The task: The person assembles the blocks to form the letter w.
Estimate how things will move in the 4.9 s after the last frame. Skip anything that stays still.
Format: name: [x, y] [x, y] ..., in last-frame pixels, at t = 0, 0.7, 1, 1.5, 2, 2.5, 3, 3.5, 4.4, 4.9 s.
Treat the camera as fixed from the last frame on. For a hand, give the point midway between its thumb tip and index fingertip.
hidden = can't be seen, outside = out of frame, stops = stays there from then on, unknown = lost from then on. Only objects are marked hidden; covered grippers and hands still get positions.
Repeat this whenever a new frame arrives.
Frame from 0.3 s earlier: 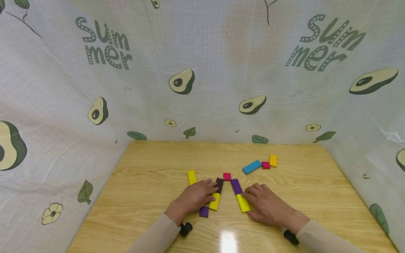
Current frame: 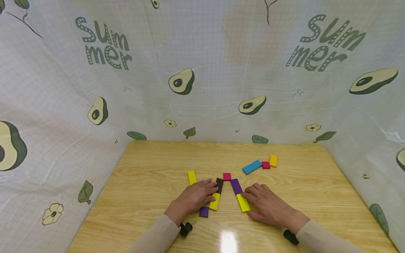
right hand: [246, 206] [247, 206] [246, 207] [246, 207] [246, 207] [247, 206] [259, 190] [272, 169] stops

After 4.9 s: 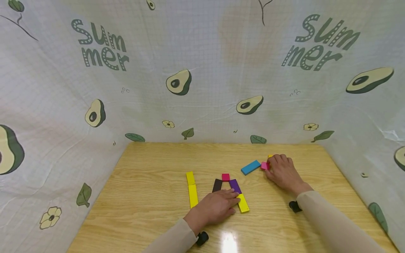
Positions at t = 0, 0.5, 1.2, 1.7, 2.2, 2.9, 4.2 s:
pink square block: [265, 166] [265, 171] [265, 181] [263, 191] [258, 206] [255, 214] [254, 207]
right hand: [271, 169] [271, 174] [272, 184] [269, 194] [263, 209] [260, 217] [258, 210]

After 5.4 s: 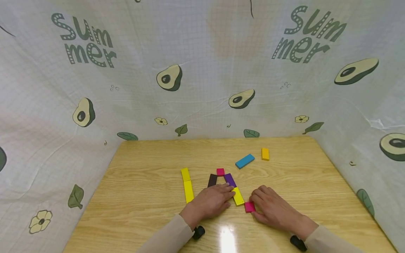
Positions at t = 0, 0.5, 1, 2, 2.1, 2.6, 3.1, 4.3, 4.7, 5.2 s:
right hand: [254, 209] [254, 210] [253, 211] [253, 168] [251, 166] [247, 162] [246, 165] [251, 164] [251, 163] [254, 166]

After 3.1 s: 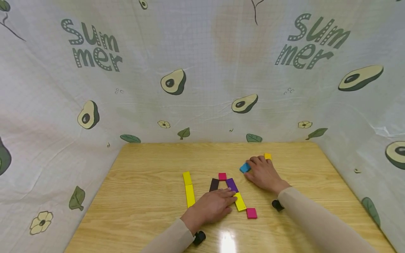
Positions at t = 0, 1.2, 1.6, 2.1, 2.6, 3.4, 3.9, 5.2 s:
blue rectangular block: [246, 167] [249, 166] [249, 166] [251, 168] [259, 181] [261, 196] stops
right hand: [248, 169] [253, 168] [254, 168] [256, 170] [263, 184] [264, 199] stops

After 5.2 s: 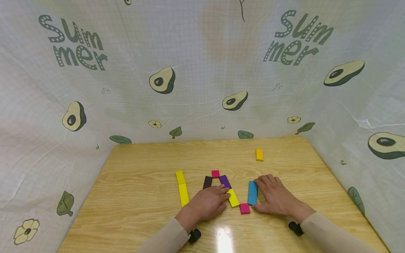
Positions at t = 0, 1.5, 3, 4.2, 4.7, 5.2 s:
orange rectangular block: [259, 155] [259, 155] [258, 157] [255, 168] [253, 170] [253, 172]
right hand: [255, 196] [266, 158] [263, 160] [260, 170] [259, 172] [258, 173]

